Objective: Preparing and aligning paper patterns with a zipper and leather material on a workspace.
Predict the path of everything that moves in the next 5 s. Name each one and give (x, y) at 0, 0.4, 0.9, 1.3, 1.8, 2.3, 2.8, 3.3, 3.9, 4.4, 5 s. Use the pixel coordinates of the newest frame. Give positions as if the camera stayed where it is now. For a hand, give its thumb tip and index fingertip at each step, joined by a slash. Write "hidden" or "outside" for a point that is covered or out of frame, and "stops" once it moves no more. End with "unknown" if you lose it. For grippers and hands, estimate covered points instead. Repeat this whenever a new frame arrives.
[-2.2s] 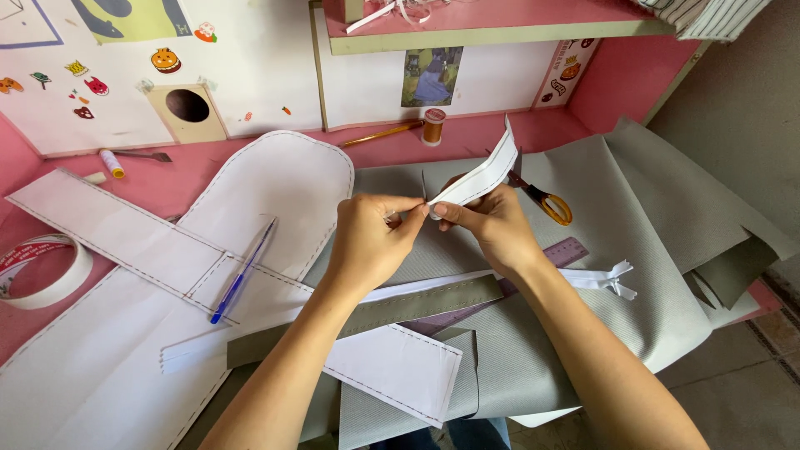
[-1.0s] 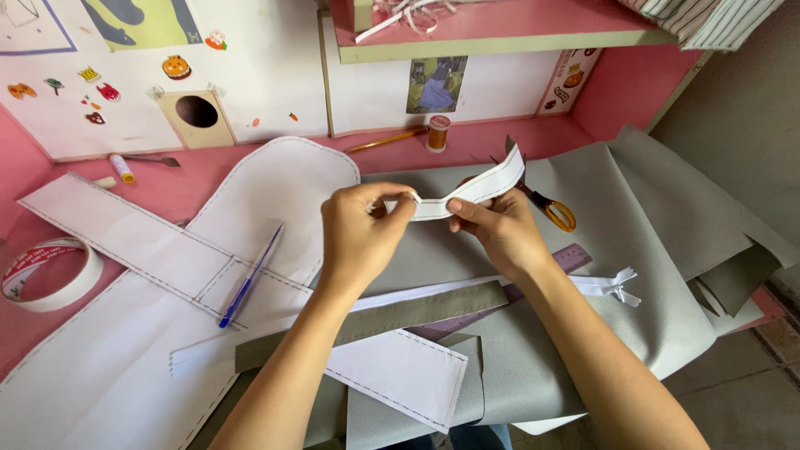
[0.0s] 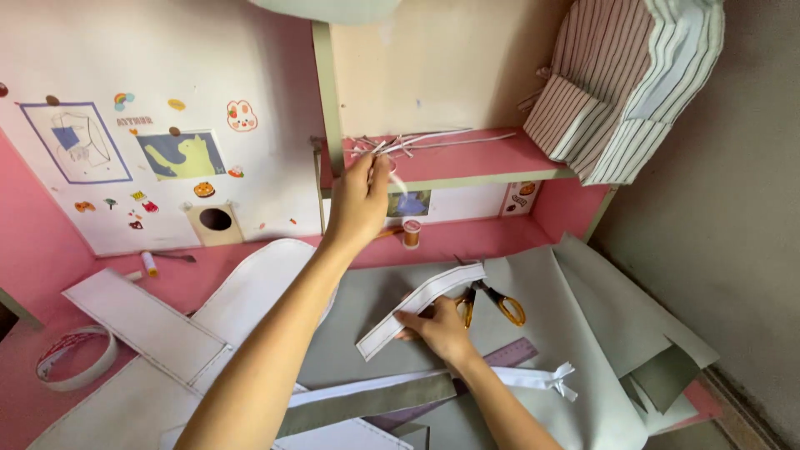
paper-backed grey-green leather strip: (415, 301) (419, 302) (419, 302) (453, 311) (417, 349) (385, 363) (306, 360) (265, 353) (115, 355) (354, 389) outside
white zipper with attached leather strip: (372, 395) (372, 395) (372, 395) (372, 395) (372, 395) (372, 395) (372, 391) (363, 388) (342, 395) (394, 420) (404, 422)
thin white tape backing strip: (399, 183) (390, 158) hidden hidden hidden hidden hidden hidden hidden hidden hidden
left hand: (385, 160)/(389, 158) (373, 126)/(373, 124) (378, 350)/(366, 290) (380, 391)/(391, 345) (364, 283)/(414, 288) (372, 302)/(384, 285) (331, 280)/(328, 267) (290, 280)/(292, 265) (137, 266)/(157, 245) (368, 321)/(372, 310) (319, 390)/(323, 384)
right hand: (394, 314)/(400, 305) (401, 317)/(403, 305) (402, 316)/(401, 311) (456, 309)/(464, 299) (404, 388)/(391, 344) (397, 415)/(393, 390) (448, 404)/(440, 368) (452, 400)/(452, 371) (444, 345)/(440, 363) outside/(493, 443) outside

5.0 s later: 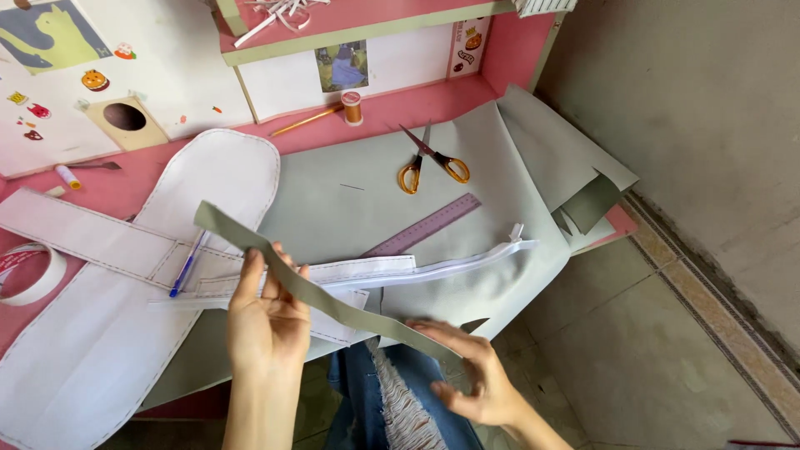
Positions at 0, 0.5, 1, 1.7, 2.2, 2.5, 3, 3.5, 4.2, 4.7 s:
paper-backed grey-green leather strip: (322, 300) (292, 309) (305, 311) (357, 307) (365, 282) (393, 284) (398, 284) stops
left hand: (256, 253)/(261, 248) (229, 306)/(207, 343) (166, 301)/(108, 276) (381, 304)/(370, 310) (386, 278)/(377, 292) (398, 277)/(397, 282) (400, 275)/(398, 285) (402, 275)/(402, 282) (403, 277)/(400, 286) (401, 277)/(398, 288)
right hand: (429, 386)/(413, 328) (423, 315)/(430, 314) (407, 316)/(401, 321) (410, 302)/(406, 271) (403, 306)/(421, 271) (405, 304)/(422, 274) stops

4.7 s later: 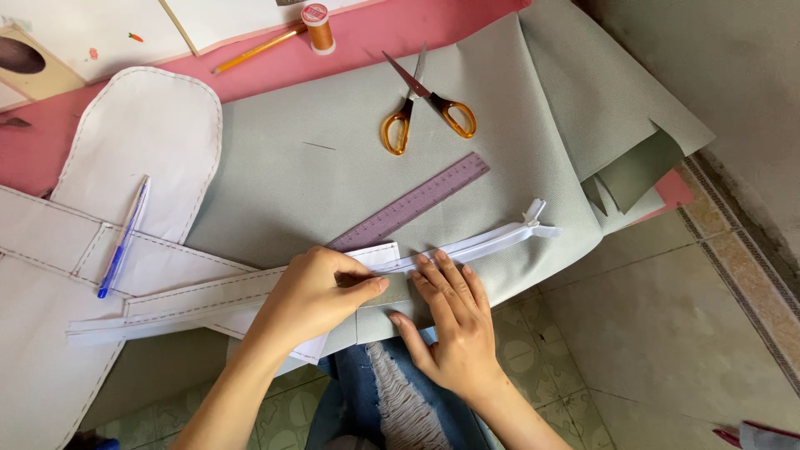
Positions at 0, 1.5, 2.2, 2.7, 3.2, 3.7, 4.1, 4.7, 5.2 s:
paper-backed grey-green leather strip: (385, 294) (240, 348) (183, 367) (176, 365) (174, 365) (182, 357) (184, 345) (200, 341) (202, 351)
left hand: (383, 285)/(380, 295) (141, 287)/(236, 268) (57, 300)/(152, 281) (45, 304)/(135, 286) (42, 302)/(129, 284) (60, 293)/(140, 281) (70, 288)/(144, 276) (94, 280)/(164, 262) (86, 304)/(147, 280)
right hand: (393, 317)/(414, 279) (397, 322)/(412, 286) (394, 321)/(409, 282) (395, 321)/(410, 281) (393, 320)/(409, 281) (405, 299)/(408, 278) (401, 276)/(401, 258) (400, 279)/(402, 268) (401, 281)/(400, 269)

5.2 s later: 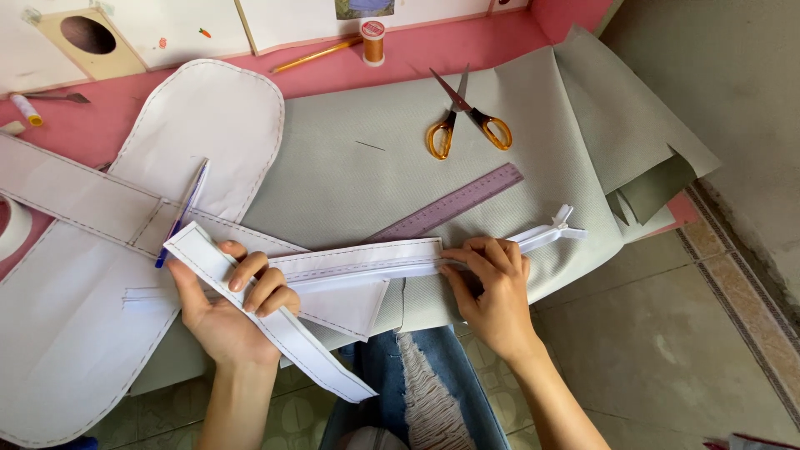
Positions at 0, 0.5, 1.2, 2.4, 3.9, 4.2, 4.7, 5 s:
paper-backed grey-green leather strip: (266, 318) (269, 317) (250, 352) (294, 333) (357, 307) (358, 306) (361, 306) (368, 310)
white zipper with attached leather strip: (362, 269) (362, 269) (362, 269) (308, 278) (417, 258) stops
left hand: (168, 263)/(226, 245) (169, 260)/(223, 248) (80, 315)/(144, 295) (428, 265)/(422, 225) (446, 261)/(439, 268) (445, 260)/(438, 268) (447, 262)/(442, 264) (451, 262)/(448, 263)
right hand: (445, 269)/(444, 258) (444, 270)/(449, 253) (379, 410)/(374, 370) (447, 293)/(469, 298) (449, 286)/(452, 288) (448, 287)/(451, 288) (450, 283)/(443, 280) (452, 279)/(451, 288)

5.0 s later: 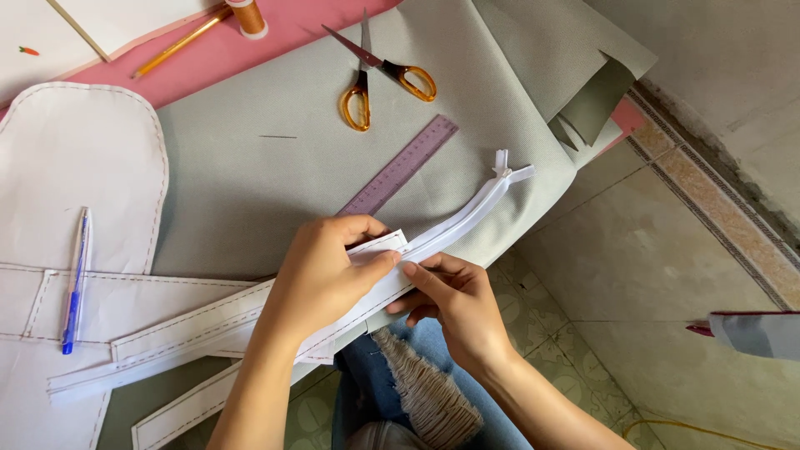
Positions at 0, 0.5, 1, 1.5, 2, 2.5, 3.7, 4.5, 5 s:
paper-backed grey-green leather strip: (319, 336) (328, 342) (222, 357) (364, 298) (362, 343) (335, 326) (338, 370) stops
white zipper with attached leather strip: (375, 249) (376, 253) (365, 271) (339, 303) (330, 351) (326, 344) (328, 371) (327, 378) (329, 388)
left hand: (395, 257)/(393, 257) (393, 258)/(397, 255) (404, 267)/(404, 264) (381, 369)/(398, 380) (358, 414)/(391, 423) (362, 420)/(394, 430) outside outside outside
right hand: (405, 269)/(408, 279) (406, 263)/(400, 274) (410, 279)/(405, 271) (437, 356)/(428, 348) (440, 374)/(424, 361) (423, 324)/(419, 327) (436, 420)/(425, 432) (425, 425)/(422, 437) (398, 434)/(424, 434)

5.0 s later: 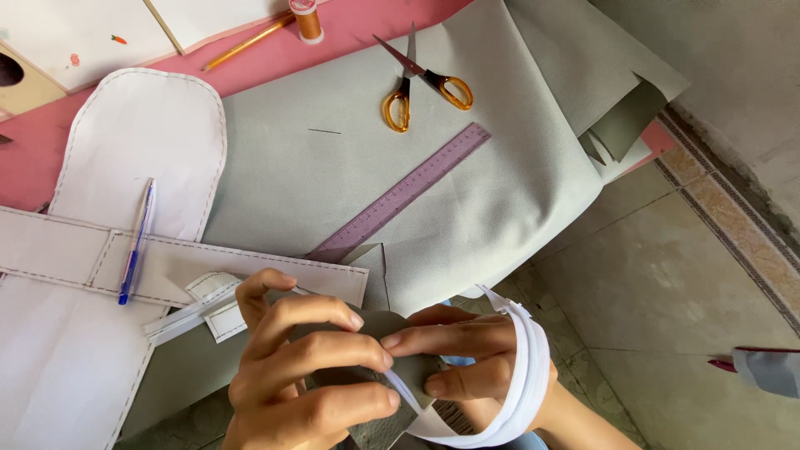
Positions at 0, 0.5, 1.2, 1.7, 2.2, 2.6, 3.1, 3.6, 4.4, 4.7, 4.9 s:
paper-backed grey-green leather strip: (378, 324) (241, 326) (357, 285) (328, 288) (332, 286) (330, 286) (334, 289) (341, 292) (343, 287) stops
white zipper with attached leather strip: (356, 350) (372, 273) (364, 255) (328, 275) (332, 270) (330, 271) (386, 233) (397, 234) (374, 234) stops
left hand: (342, 380)/(393, 404) (420, 281)/(418, 253) (388, 272)/(384, 230) (406, 252)/(397, 243) (400, 250)/(389, 252) (400, 251)/(386, 252) (410, 254)/(372, 258) (411, 249)/(372, 257) (391, 260)/(381, 261) (394, 257)/(383, 257) (397, 259)/(389, 250)
right hand: (418, 390)/(442, 392) (433, 278)/(429, 282) (449, 239)/(445, 246) (451, 235)/(451, 247) (453, 236)/(451, 245) (454, 237)/(450, 244) (459, 239)/(455, 245) (433, 247)/(433, 253) (445, 243)/(445, 252) (439, 241)/(439, 254) (440, 242)/(438, 254)

